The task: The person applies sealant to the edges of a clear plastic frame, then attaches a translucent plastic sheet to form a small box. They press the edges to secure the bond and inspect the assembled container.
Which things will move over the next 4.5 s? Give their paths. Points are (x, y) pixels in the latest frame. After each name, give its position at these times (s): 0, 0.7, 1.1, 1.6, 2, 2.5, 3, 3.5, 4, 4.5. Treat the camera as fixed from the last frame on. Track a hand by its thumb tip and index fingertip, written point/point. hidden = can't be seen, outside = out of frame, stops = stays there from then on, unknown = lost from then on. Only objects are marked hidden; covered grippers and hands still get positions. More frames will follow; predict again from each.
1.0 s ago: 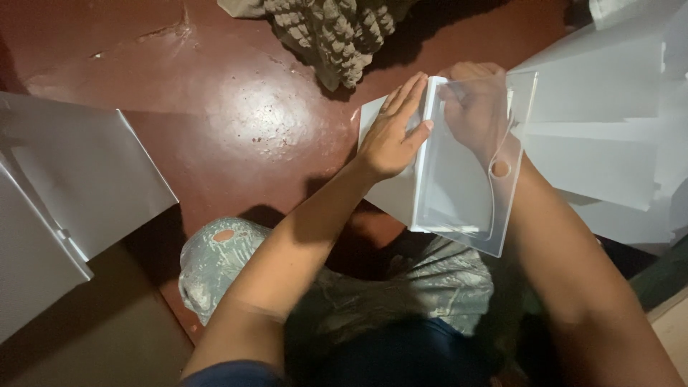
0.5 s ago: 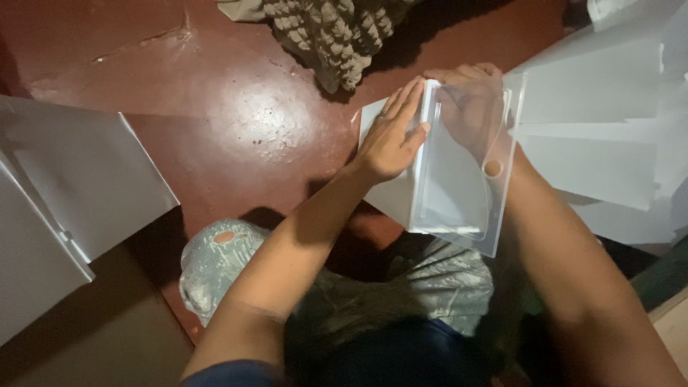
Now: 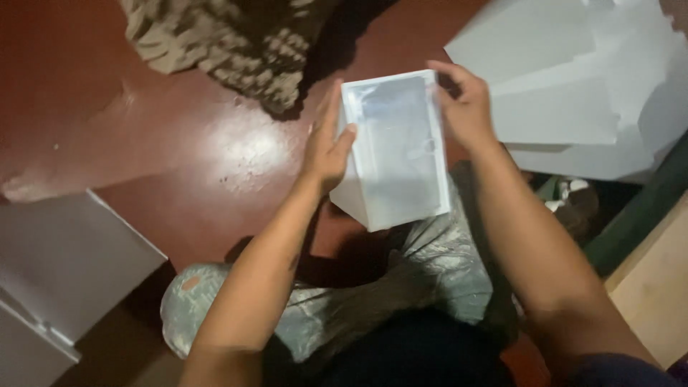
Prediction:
white plastic box with clear hinged door: (389, 151) (327, 165) (324, 172) (363, 153) (359, 157) (327, 115) (325, 118) (322, 129) (285, 153) (265, 155)
left hand: (352, 129)/(338, 80) (279, 124)/(277, 87) (313, 141)/(260, 98) (391, 152)/(361, 92) (377, 215)/(339, 168) (374, 170)/(311, 112) (376, 169)/(310, 105) (338, 148)/(273, 112) (288, 191)/(236, 146) (208, 199)/(156, 191)
right hand: (433, 87)/(429, 66) (360, 116)/(367, 91) (332, 124)/(343, 89) (395, 96)/(393, 79) (386, 107)/(386, 81) (365, 105)/(383, 63) (331, 93)/(326, 32) (338, 92)/(339, 37) (381, 62)/(364, 59) (339, 100)/(333, 107)

